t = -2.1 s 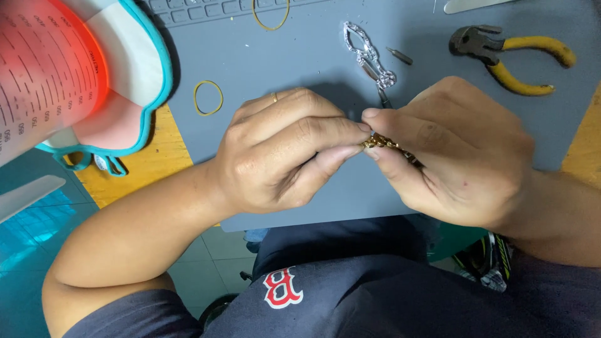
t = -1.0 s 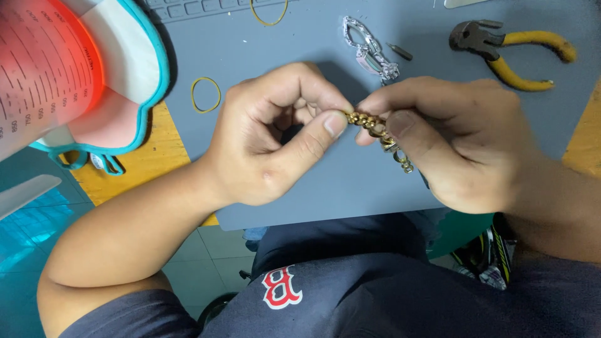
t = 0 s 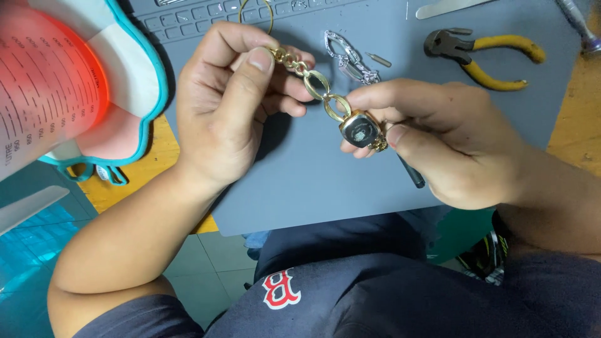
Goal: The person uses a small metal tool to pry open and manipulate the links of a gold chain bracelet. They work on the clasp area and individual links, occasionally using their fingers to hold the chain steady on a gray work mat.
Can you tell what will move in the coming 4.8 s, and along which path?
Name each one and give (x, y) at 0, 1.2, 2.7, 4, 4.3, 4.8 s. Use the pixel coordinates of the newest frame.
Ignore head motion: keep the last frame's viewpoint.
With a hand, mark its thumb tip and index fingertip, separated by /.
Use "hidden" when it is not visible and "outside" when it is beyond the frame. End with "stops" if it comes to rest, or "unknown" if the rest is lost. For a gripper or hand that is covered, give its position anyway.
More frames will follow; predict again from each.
gold chain bracelet watch: (357, 127) (305, 140) (317, 140) (294, 96) (279, 85) (240, 93)
small pointed metal bit: (379, 60) (379, 60) (358, 129) (350, 116) (359, 121) (375, 145)
left hand: (263, 55)/(272, 52) (312, 92)/(322, 90) (321, 117)/(337, 119) (310, 137)/(352, 130) (314, 150)/(352, 134) (322, 178)/(324, 177)
right hand: (387, 127)/(349, 103) (402, 77)/(393, 48) (373, 140)/(368, 125) (353, 129)/(356, 131) (362, 132)/(359, 132) (359, 156)/(370, 153)

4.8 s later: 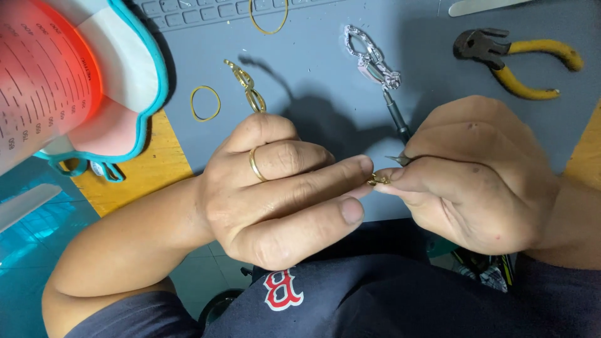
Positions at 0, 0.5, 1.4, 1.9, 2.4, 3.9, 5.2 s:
gold chain bracelet watch: (254, 99) (260, 82) (366, 150) (335, 162) (343, 163) (358, 127) (346, 159)
small pointed metal bit: (399, 160) (403, 144) (391, 120) (386, 129) (381, 137) (384, 130) (374, 133)
left hand: (345, 202)/(349, 204) (358, 163)/(370, 137) (359, 159)/(366, 150) (348, 133)/(357, 132) (353, 142)/(363, 132) (358, 137)/(359, 127) (357, 136)/(357, 140)
right hand: (380, 170)/(394, 170) (388, 149)/(390, 155) (396, 125)/(384, 132) (394, 134)/(397, 125) (394, 142)/(391, 135) (391, 134)/(389, 121) (379, 137)/(394, 132)

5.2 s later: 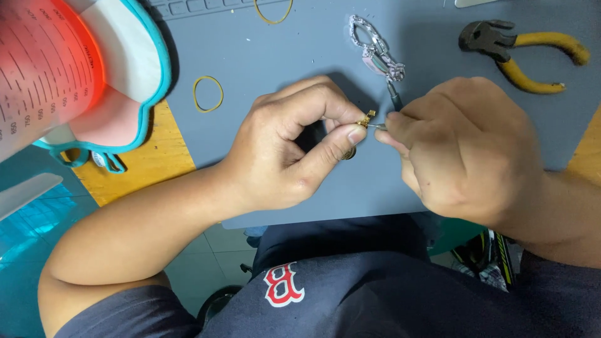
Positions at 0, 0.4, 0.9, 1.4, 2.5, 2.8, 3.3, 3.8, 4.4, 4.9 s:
gold chain bracelet watch: (350, 150) (347, 151) (354, 155) (329, 131) (328, 188) (327, 193) (327, 193) (322, 163) (311, 158) (314, 160)
small pointed metal bit: (378, 126) (383, 129) (377, 132) (378, 122) (381, 145) (375, 143) (375, 146) (373, 138) (370, 136) (376, 147)
small gold clasp piece: (371, 115) (371, 120) (370, 112) (369, 104) (365, 121) hidden hidden hidden (367, 124) (373, 138)
left hand: (362, 127)/(362, 132) (364, 128)/(362, 131) (365, 134)/(362, 134) (362, 127)/(358, 124) (363, 144)/(355, 144) (370, 155)/(359, 155) (371, 161)/(361, 159) (364, 153)/(354, 153) (361, 147)/(346, 149) (366, 158)/(347, 162)
right hand: (384, 130)/(398, 124) (392, 131)/(424, 153) (394, 134)/(388, 133) (375, 126)/(395, 136) (394, 144)/(398, 135) (384, 145)/(389, 162) (386, 147)/(390, 167) (386, 128)/(386, 168) (385, 138)/(389, 149) (389, 141)/(387, 174)

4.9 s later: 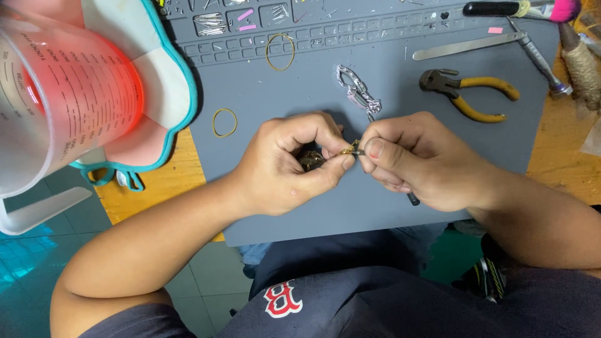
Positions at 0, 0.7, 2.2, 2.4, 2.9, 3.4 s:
gold chain bracelet watch: (313, 161) (314, 156) (310, 126) (305, 130) (310, 131) (315, 134)
steel tweezers: (467, 45) (467, 45) (449, 58) (453, 55) (442, 47) (378, 137)
small gold clasp piece: (356, 143) (352, 134) (341, 107) (341, 110) (342, 113) (340, 122)
left hand: (352, 159)/(338, 161) (349, 153)/(343, 153) (331, 120)/(329, 126) (331, 121)/(327, 128) (332, 127)/(330, 129) (329, 131)/(325, 133)
right hand: (368, 146)/(369, 175) (374, 144)/(372, 157) (464, 59)/(459, 55) (468, 62)/(466, 53) (414, 64)/(429, 53) (356, 136)/(365, 126)

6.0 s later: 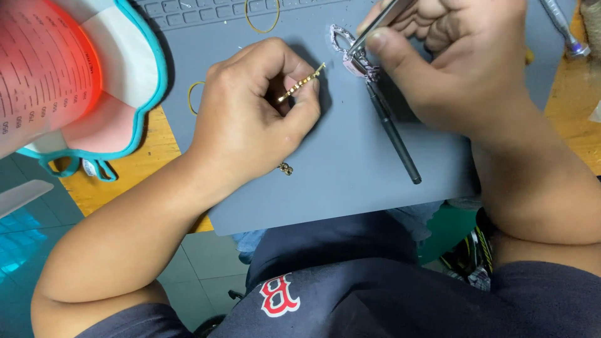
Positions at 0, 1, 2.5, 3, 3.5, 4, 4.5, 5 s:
gold chain bracelet watch: (291, 91) (245, 71) (248, 67) (286, 102) (259, 133) (256, 123) (259, 126) (269, 138)
steel tweezers: (380, 21) (357, 36) hidden (386, 69) (359, 119) (405, 29) hidden hidden
silver and pink watch: (354, 54) (354, 54) (354, 54) (354, 54) (354, 54) (354, 54) (354, 54) (338, 44)
small gold clasp piece: (320, 69) (284, 21) (299, 23) (343, 79) (337, 87) (331, 94) stops
left hand: (308, 85)/(294, 97) (263, 43)/(250, 64) (269, 48)/(248, 72) (308, 100)/(303, 101) (290, 56)/(286, 66) (266, 44)/(270, 46) (256, 46)/(258, 47) (276, 62)/(272, 64)
right hand: (371, 29)/(371, 26) (332, 52)/(331, 41) unknown

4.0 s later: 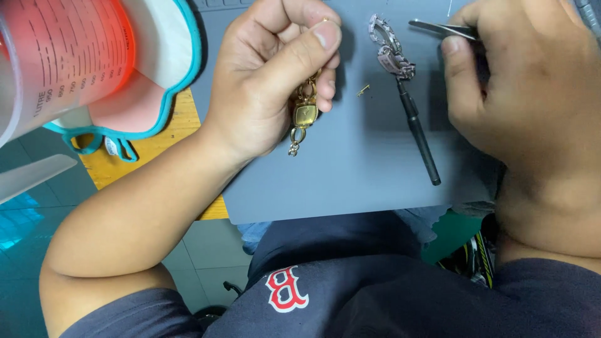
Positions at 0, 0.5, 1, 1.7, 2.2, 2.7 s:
gold chain bracelet watch: (304, 114) (310, 116) (316, 129) (312, 137) (316, 136) (332, 127)
steel tweezers: (451, 29) hidden hidden (441, 58) stops
silver and pink watch: (392, 50) (392, 50) (386, 41) (438, 15) (458, 2) (458, 2)
yellow-handled pliers: (547, 67) (547, 67) (547, 67) (530, 64) (521, 62) outside
left hand: (327, 32)/(328, 35) (322, 33)/(319, 35) (337, 51)/(329, 54) (345, 64)/(338, 66) (346, 59)/(340, 61) (349, 55)/(339, 56)
right hand: (455, 43)/(460, 34) (379, 82)/(399, 49) (396, 68)/(393, 48) (462, 33)/(444, 2) (508, 81)/(510, 17) (599, 102)/outside

